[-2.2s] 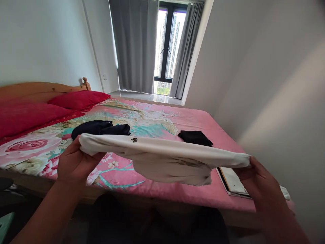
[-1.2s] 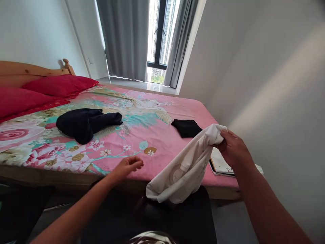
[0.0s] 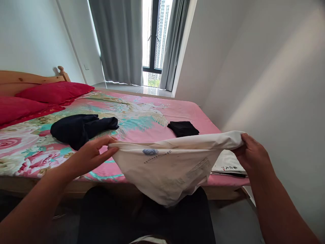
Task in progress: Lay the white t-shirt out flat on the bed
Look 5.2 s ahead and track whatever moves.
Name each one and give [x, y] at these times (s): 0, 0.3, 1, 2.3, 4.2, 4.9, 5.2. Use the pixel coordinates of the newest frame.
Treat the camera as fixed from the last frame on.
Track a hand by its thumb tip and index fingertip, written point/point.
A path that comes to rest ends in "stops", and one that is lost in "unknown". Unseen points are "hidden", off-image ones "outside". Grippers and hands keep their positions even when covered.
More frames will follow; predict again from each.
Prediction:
white t-shirt: [170, 166] [172, 169] [164, 185] [160, 185] [149, 156] [148, 158] [147, 153]
left hand: [116, 153]/[115, 149] [103, 155]/[103, 149] [133, 180]/[135, 179] [127, 189]/[130, 187] unknown

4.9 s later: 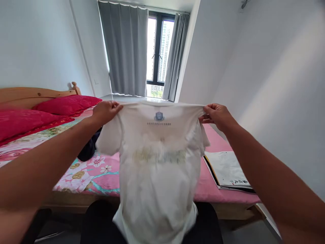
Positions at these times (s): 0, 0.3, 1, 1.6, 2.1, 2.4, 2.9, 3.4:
white t-shirt: [156, 169] [153, 164] [150, 166] [151, 169] [151, 171] [152, 176] [148, 178] [152, 185]
right hand: [202, 108]/[204, 110] [188, 147]/[185, 147] [182, 176]/[182, 176] [185, 196]/[184, 194] [196, 179]/[201, 180] [201, 202]/[200, 199] [190, 214]/[191, 207] [207, 212]/[209, 205]

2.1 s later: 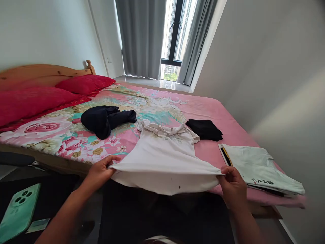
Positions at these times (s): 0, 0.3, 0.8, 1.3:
white t-shirt: [165, 157] [165, 162] [162, 163] [165, 170]
left hand: [117, 168]/[120, 162] [111, 188]/[116, 183] [118, 182]/[114, 178] [108, 193]/[109, 188]
right hand: [215, 173]/[220, 174] [217, 195]/[215, 191] [204, 204]/[205, 197] [223, 205]/[225, 198]

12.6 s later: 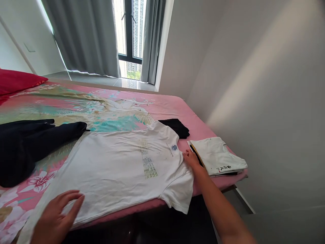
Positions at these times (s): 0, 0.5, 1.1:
left hand: [90, 193]/[89, 190] [117, 182]/[115, 172] [117, 182]/[115, 173]
right hand: [184, 153]/[186, 151] [187, 151]/[185, 147] [175, 133]/[176, 133]

